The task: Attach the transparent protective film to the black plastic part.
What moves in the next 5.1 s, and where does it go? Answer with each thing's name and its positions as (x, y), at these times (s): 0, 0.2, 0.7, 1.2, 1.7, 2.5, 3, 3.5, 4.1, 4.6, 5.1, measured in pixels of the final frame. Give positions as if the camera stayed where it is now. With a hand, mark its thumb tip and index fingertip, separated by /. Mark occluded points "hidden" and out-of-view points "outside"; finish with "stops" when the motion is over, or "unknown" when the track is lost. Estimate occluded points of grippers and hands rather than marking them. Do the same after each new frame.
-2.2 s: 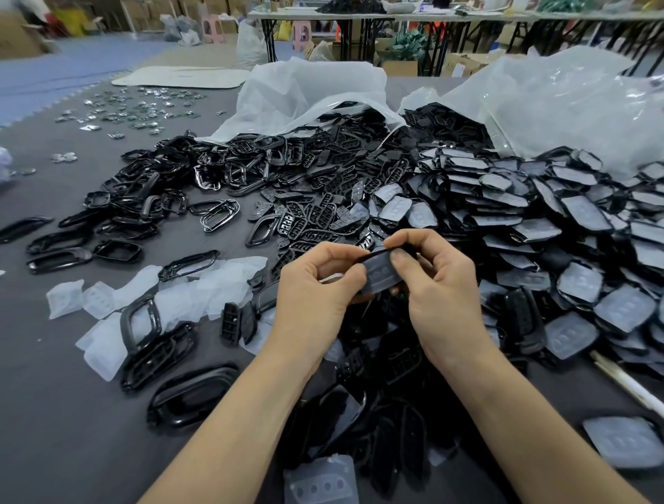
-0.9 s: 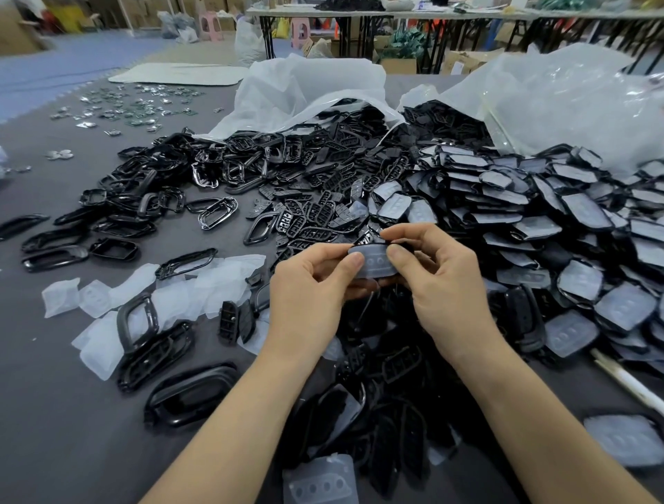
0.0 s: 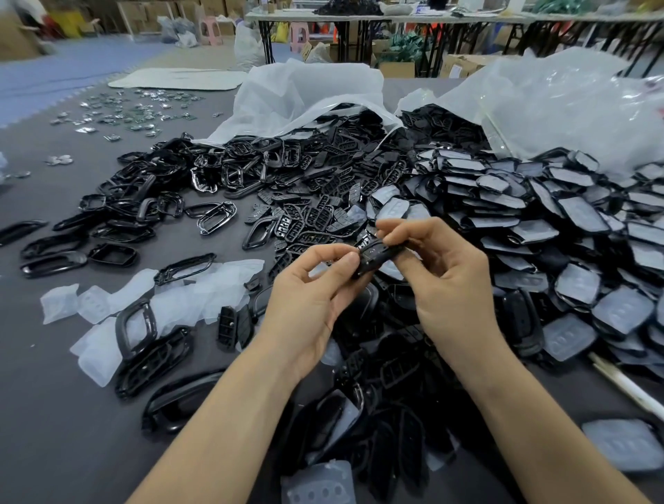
black plastic key fob shell: (376, 256) (365, 249) (364, 249) (373, 252) (372, 250) (373, 249) (361, 283) (364, 274) (369, 259) (374, 256) (375, 255)
translucent protective film: (388, 266) hidden hidden hidden (399, 286) (381, 267) (414, 280) (398, 297) (396, 290) (405, 286) (406, 288)
left hand: (357, 255)/(358, 251) (351, 255)/(351, 247) (349, 253)/(350, 235) (357, 251)/(363, 245) (357, 252)/(362, 245) (358, 255)/(362, 255) (350, 251)/(369, 230) (357, 250)/(359, 242) (362, 243)/(370, 228) (362, 252)/(376, 259) (372, 260)/(380, 259)
right hand: (390, 249)/(386, 238) (385, 254)/(393, 224) (383, 258)/(387, 231) (390, 250)/(390, 240) (379, 255)/(369, 246) (365, 259)/(378, 252) (400, 264)/(411, 249) (367, 276)/(372, 259) (371, 260)/(367, 251) (395, 240)/(387, 245) (393, 241)/(385, 239)

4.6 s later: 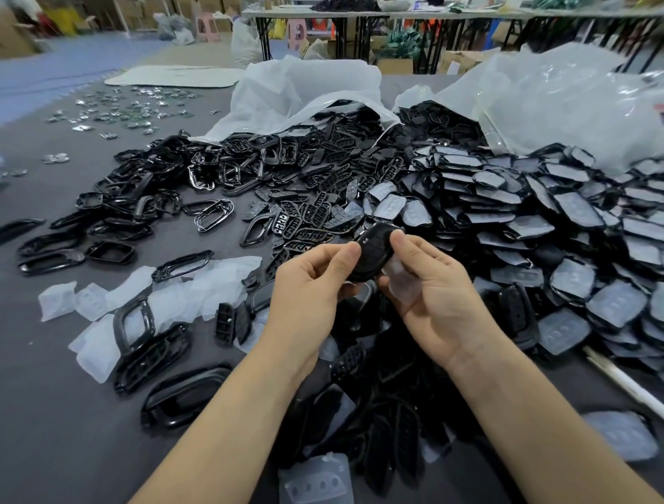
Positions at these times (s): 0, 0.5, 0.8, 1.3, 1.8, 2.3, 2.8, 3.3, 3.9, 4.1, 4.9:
black plastic key fob shell: (371, 251) (372, 251) (379, 246) (381, 235) (380, 235) (384, 264) (385, 271) (363, 261) (360, 261) (360, 262) (366, 258)
translucent protective film: (403, 281) (403, 283) (410, 281) (412, 273) (410, 280) (427, 279) (430, 263) (432, 248) (410, 244) (425, 259) (370, 271)
left hand: (360, 247)/(373, 254) (369, 255)/(377, 254) (373, 248)/(380, 249) (362, 247)/(386, 243) (362, 247)/(384, 245) (390, 278)/(389, 254) (379, 270)/(377, 220) (356, 259)/(355, 212) (350, 256)/(372, 249) (350, 256)/(372, 259) (380, 259)/(372, 234)
right hand: (392, 235)/(385, 240) (390, 236)/(382, 234) (400, 233)/(385, 231) (409, 222)/(391, 225) (411, 221)/(390, 231) (396, 245)/(386, 228) (389, 256)/(373, 224) (415, 236)/(417, 218) (401, 232)/(411, 230) (410, 236)/(434, 247) (377, 257)/(381, 252)

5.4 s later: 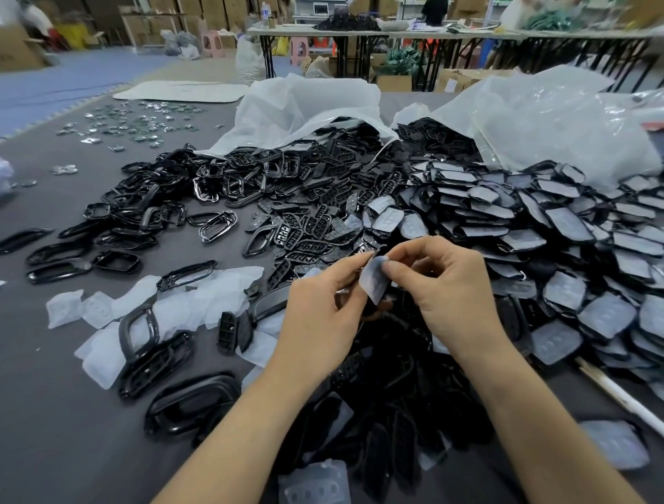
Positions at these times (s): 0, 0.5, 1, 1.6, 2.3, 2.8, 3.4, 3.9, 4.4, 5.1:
black plastic key fob shell: (371, 280) (383, 285) (379, 285) (380, 287) (383, 286) (382, 284) (387, 280) (388, 278) (386, 277) (381, 278)
translucent protective film: (375, 279) (385, 283) (380, 285) (380, 287) (384, 286) (383, 284) (388, 281) (388, 279) (386, 278) (381, 279)
left hand: (378, 269)/(384, 250) (375, 279)/(398, 268) (369, 274)/(368, 272) (382, 292)/(373, 275) (368, 274)/(386, 271) (365, 266)/(388, 262) (370, 272)/(387, 265) (382, 280)/(390, 262) (369, 272)/(386, 265) (383, 284)/(393, 264)
right hand: (380, 263)/(384, 262) (393, 277)/(393, 259) (388, 270)/(387, 261) (388, 270)/(390, 264) (390, 267)/(393, 261) (390, 268)/(393, 260) (394, 262)/(398, 255) (396, 259)/(397, 249) (394, 257)/(395, 250) (387, 260)/(385, 249)

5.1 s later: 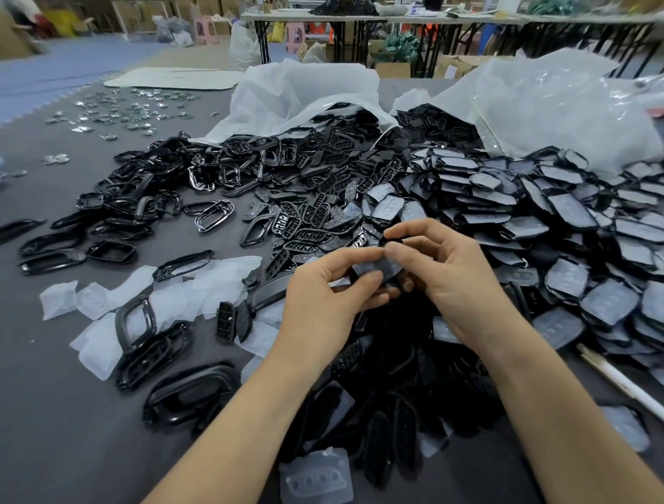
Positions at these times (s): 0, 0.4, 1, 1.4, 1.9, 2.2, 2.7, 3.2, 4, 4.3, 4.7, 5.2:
black plastic key fob shell: (380, 266) (386, 269) (374, 256) (373, 257) (377, 259) (370, 272) (367, 273) (380, 259) (376, 259) (375, 261) (373, 259) (385, 263)
translucent protective film: (380, 267) (387, 271) (374, 252) (373, 254) (377, 256) (370, 272) (367, 273) (380, 260) (375, 259) (374, 261) (372, 260) (383, 268)
left hand: (382, 272)/(392, 251) (372, 270)/(393, 270) (368, 262)/(363, 257) (364, 274)/(354, 267) (363, 280)/(361, 254) (363, 254)/(363, 230) (347, 253)/(357, 254) (366, 267)/(372, 248) (374, 273)/(375, 254) (374, 282)/(390, 270) (370, 281)/(382, 273) (383, 285)/(363, 271)
right hand: (386, 248)/(384, 237) (391, 248)/(390, 233) (375, 251)/(373, 268) (375, 250)/(372, 267) (378, 252)/(376, 269) (372, 266)/(372, 277) (367, 268)/(366, 283) (395, 241)/(396, 237) (388, 251)/(381, 228) (388, 246)/(378, 229) (381, 257)/(370, 229) (376, 241)/(377, 257)

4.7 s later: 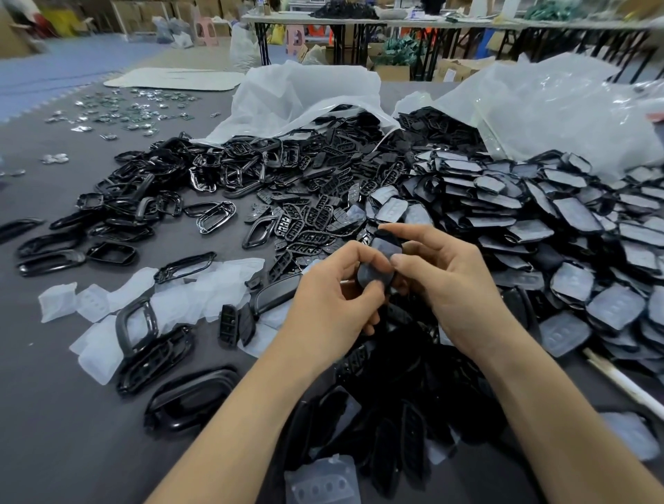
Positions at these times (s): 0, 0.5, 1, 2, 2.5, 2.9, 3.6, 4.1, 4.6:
black plastic key fob shell: (380, 262) (392, 267) (392, 269) (400, 270) (379, 251) (384, 251) (378, 249) (374, 250) (367, 254)
translucent protective film: (379, 263) (390, 272) (389, 272) (398, 256) hidden hidden hidden hidden (365, 246)
left hand: (376, 284)/(390, 276) (389, 289)/(369, 274) (392, 277)/(380, 257) (402, 292)/(419, 262) (364, 249)/(389, 247) (360, 251)/(374, 244) (355, 245)/(372, 245) (351, 244)/(359, 239) (357, 240)/(369, 238)
right hand: (387, 260)/(377, 232) (383, 244)/(384, 260) (385, 243)/(397, 260) (402, 249)/(406, 242) (405, 245)/(401, 254) (408, 242)/(390, 247) (399, 245)/(383, 246) (400, 246)/(376, 243) (364, 275)/(376, 268)

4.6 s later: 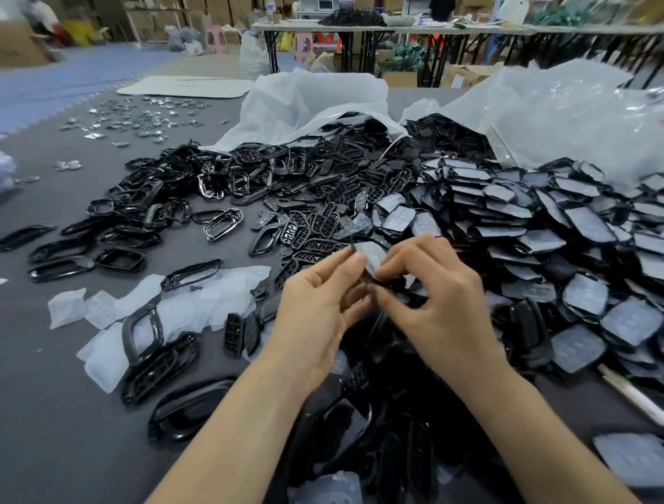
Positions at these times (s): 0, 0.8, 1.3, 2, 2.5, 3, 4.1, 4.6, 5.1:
black plastic key fob shell: (373, 265) (388, 292) (380, 288) (380, 288) (377, 288) (381, 287) (388, 280) (394, 287) (400, 284)
translucent protective film: (371, 257) (390, 301) (384, 294) (384, 296) (380, 295) (383, 294) (389, 282) (395, 290) (399, 286)
left hand: (363, 251)/(375, 248) (384, 286)/(395, 281) (379, 280)/(381, 267) (379, 285)/(384, 274) (381, 284)/(387, 275) (378, 286)/(385, 272) (383, 278)/(402, 265) (391, 289)/(400, 262) (406, 301)/(404, 253)
right hand: (370, 286)/(383, 279) (376, 275)/(384, 271) (380, 270)/(374, 262) (379, 275)/(380, 271) (380, 276)/(380, 270) (381, 272)/(385, 273) (392, 264)/(401, 267) (388, 272)/(392, 264) (399, 272)/(397, 264)

